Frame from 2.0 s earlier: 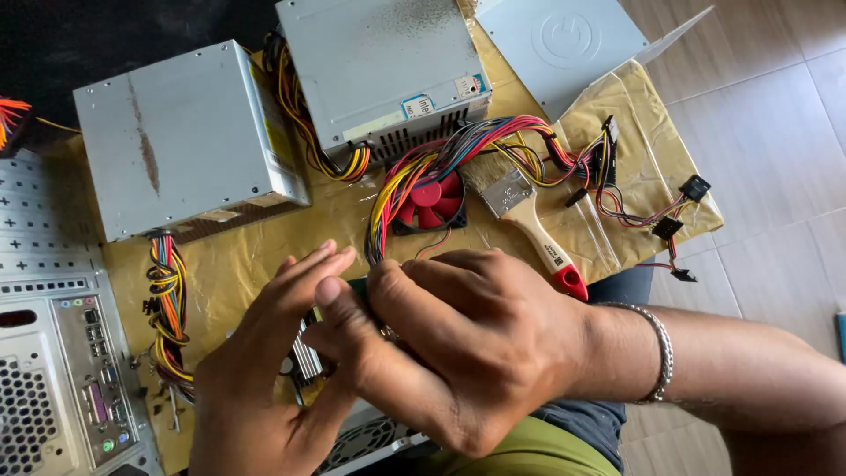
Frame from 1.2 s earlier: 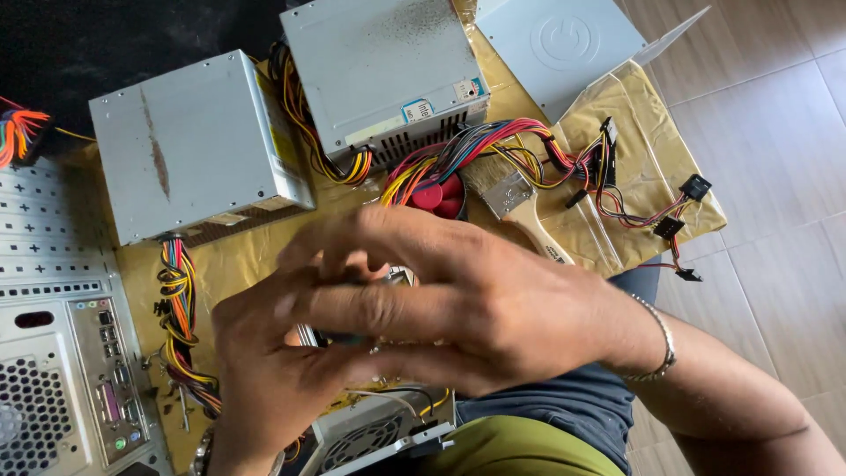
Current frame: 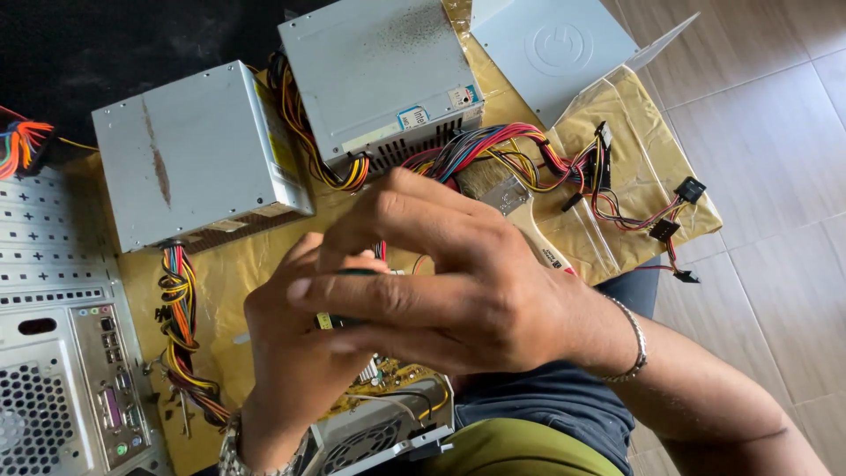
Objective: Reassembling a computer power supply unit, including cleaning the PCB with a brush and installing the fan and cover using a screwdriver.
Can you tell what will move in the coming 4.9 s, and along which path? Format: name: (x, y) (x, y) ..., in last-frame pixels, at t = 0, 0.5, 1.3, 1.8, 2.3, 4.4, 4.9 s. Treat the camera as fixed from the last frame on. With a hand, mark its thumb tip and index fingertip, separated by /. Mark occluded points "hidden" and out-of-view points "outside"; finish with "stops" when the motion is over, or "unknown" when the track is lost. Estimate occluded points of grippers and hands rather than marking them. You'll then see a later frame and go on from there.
left hand: (393, 299)/(387, 275) (400, 310)/(381, 255) (394, 309)/(370, 266) (402, 294)/(356, 259) (418, 302)/(375, 244) (187, 421)/(158, 399) (177, 451)/(145, 451)
right hand: (329, 337)/(303, 289) (337, 319)/(314, 268) (353, 338)/(306, 276) (351, 349)/(317, 265) (364, 334)/(334, 257) unknown

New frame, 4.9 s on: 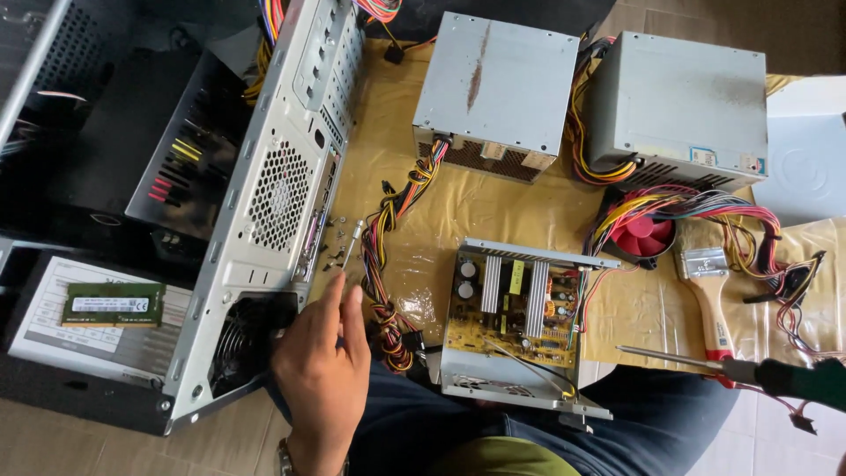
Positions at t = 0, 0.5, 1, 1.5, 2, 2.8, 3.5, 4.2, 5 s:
green-handled screwdriver: hidden (830, 404) (802, 411) (727, 382) (667, 357) (556, 310) (518, 307) (482, 279) (481, 277)
power supply circuit board: (516, 309) (516, 312) (530, 308) (527, 305) (523, 309) (507, 315) (511, 319) (527, 325) (527, 325)
power supply metal base with fan grille: (521, 349) (526, 350) (548, 353) (548, 348) (540, 335) (522, 336) (524, 351) (536, 377) (536, 377)
left hand: (353, 292)/(341, 276) (508, 412)/(497, 397) (506, 417)/(463, 341) (522, 412)/(471, 304) (484, 366)/(467, 319) (466, 338)/(464, 306) (496, 400)/(464, 318) (451, 320)/(472, 248) (486, 299)/(481, 257)

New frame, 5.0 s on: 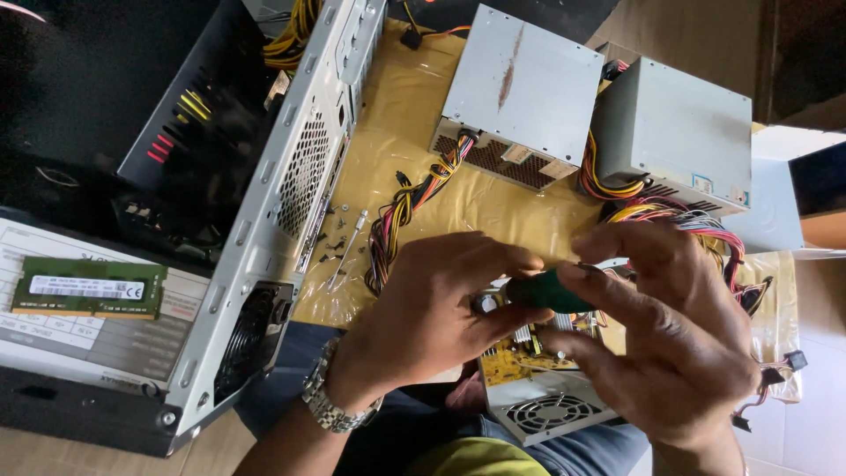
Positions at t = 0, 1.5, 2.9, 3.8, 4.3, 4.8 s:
green-handled screwdriver: (545, 291) (551, 273) (566, 294) (719, 345) (717, 343) (738, 378)
left hand: (541, 314)/(548, 270) (547, 310)/(552, 266) (539, 316)/(558, 288) (486, 324)/(483, 280) (427, 296)/(424, 284) (353, 239)/(338, 220)
right hand: (556, 331)/(567, 274) (564, 316)/(587, 264) (557, 312)/(609, 261) (735, 359)/(781, 297) (764, 355)/(786, 317) (757, 411)/(783, 402)

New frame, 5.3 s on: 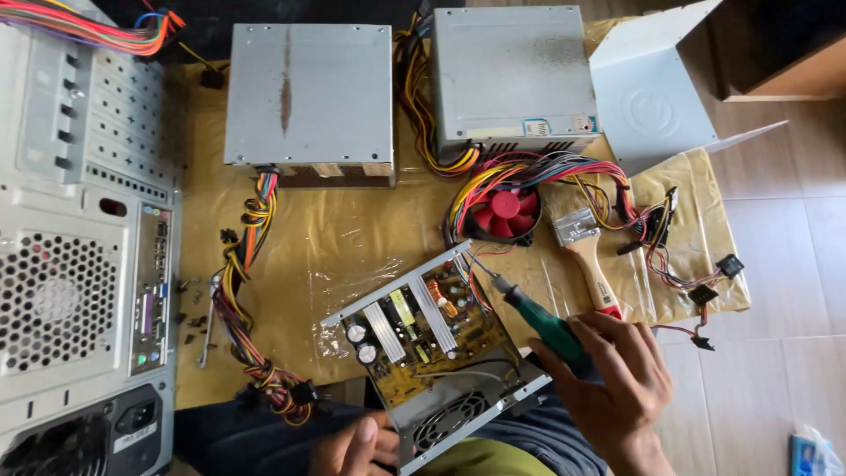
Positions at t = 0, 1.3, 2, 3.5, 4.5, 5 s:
green-handled screwdriver: (533, 312) (520, 311) (526, 287) stops
power supply circuit board: (420, 331) (351, 325) (347, 350) (353, 345) (363, 354) (375, 381)
power supply metal base with fan grille: (439, 370) (368, 356) (374, 381) (383, 401) stops
left hand: (362, 416)/(395, 421) (298, 421)/(284, 322) (315, 428)/(292, 345) (384, 421)/(362, 404) (371, 422)/(315, 397) (367, 452)/(367, 451)
right hand: (536, 341)/(572, 324) (548, 316)/(580, 297) (375, 358)/(422, 381) (389, 326)/(430, 329) (426, 475)/(432, 427) (418, 458)/(450, 440)

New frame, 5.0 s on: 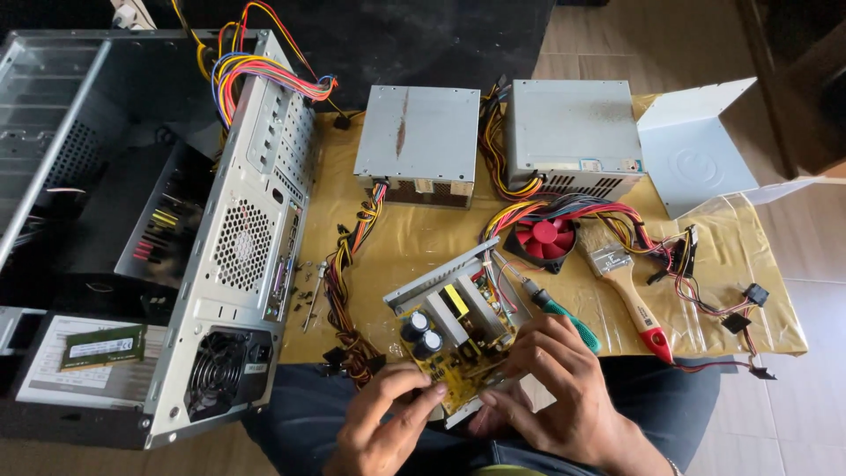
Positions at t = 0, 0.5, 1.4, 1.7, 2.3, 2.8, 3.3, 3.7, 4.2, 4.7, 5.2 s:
power supply circuit board: (456, 331) (490, 326) (515, 284) (515, 286) (496, 289) (487, 282) (489, 276) (493, 283) (494, 276) stops
power supply metal base with fan grille: (463, 350) (494, 382) (520, 357) (517, 356) (529, 343) stops
wooden paintbrush with red tip: (621, 283) (621, 283) (621, 283) (621, 283) (612, 286) (728, 329) (651, 369) (506, 406) (496, 432) (501, 402) (505, 369)
left hand: (441, 395)/(445, 384) (515, 360)/(462, 244) (553, 290)/(503, 254) (527, 289)/(521, 247) (488, 281)/(474, 260) (482, 276)/(463, 260) (493, 275)/(473, 259) (496, 278)/(475, 261) (498, 281)/(477, 258) (495, 272)/(471, 269) (488, 268)/(469, 267)
right hand: (485, 393)/(512, 381) (550, 384)/(561, 374) (581, 359)/(587, 339) (578, 353)/(576, 323) (644, 326)/(672, 312) (794, 359)/outside (615, 370)/(624, 353) (495, 411)/(493, 367) (484, 423)/(483, 387) (499, 401)/(486, 352) (522, 357)/(528, 323)

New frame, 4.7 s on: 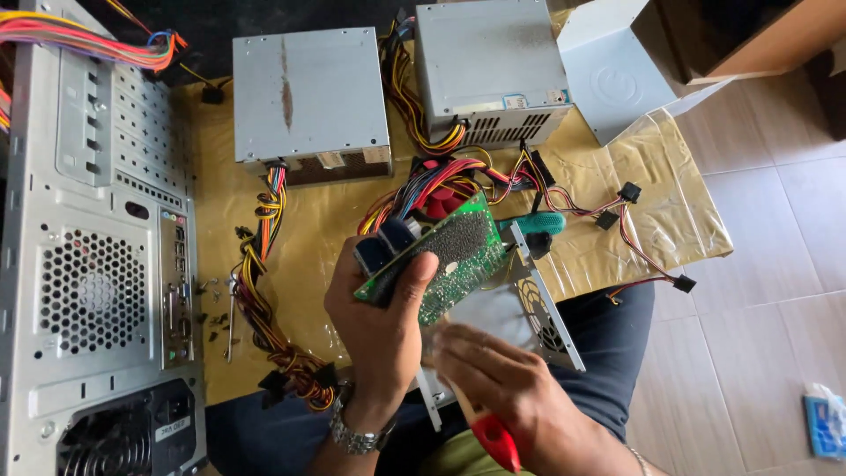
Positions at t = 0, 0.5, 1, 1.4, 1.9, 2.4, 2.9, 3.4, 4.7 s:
wooden paintbrush with red tip: (469, 397) (469, 358) (497, 370) (487, 377) (487, 416) (482, 391) (583, 392) (648, 309) (455, 366)
left hand: (435, 261)/(406, 259) (426, 257)/(404, 256) (421, 260)/(400, 249) (420, 256)/(404, 247) (418, 247)/(405, 233) (421, 247)/(406, 233) (423, 247)/(409, 238) (428, 249)/(410, 237) (361, 255)/(391, 216)
right hand: (468, 399)/(443, 346) (483, 341)/(483, 303) (491, 363)/(490, 321) (474, 395)/(460, 359) (483, 434)/(461, 397) (480, 399)/(467, 361) (540, 392)/(526, 350) (620, 307)/(616, 302) (465, 404)/(444, 369)

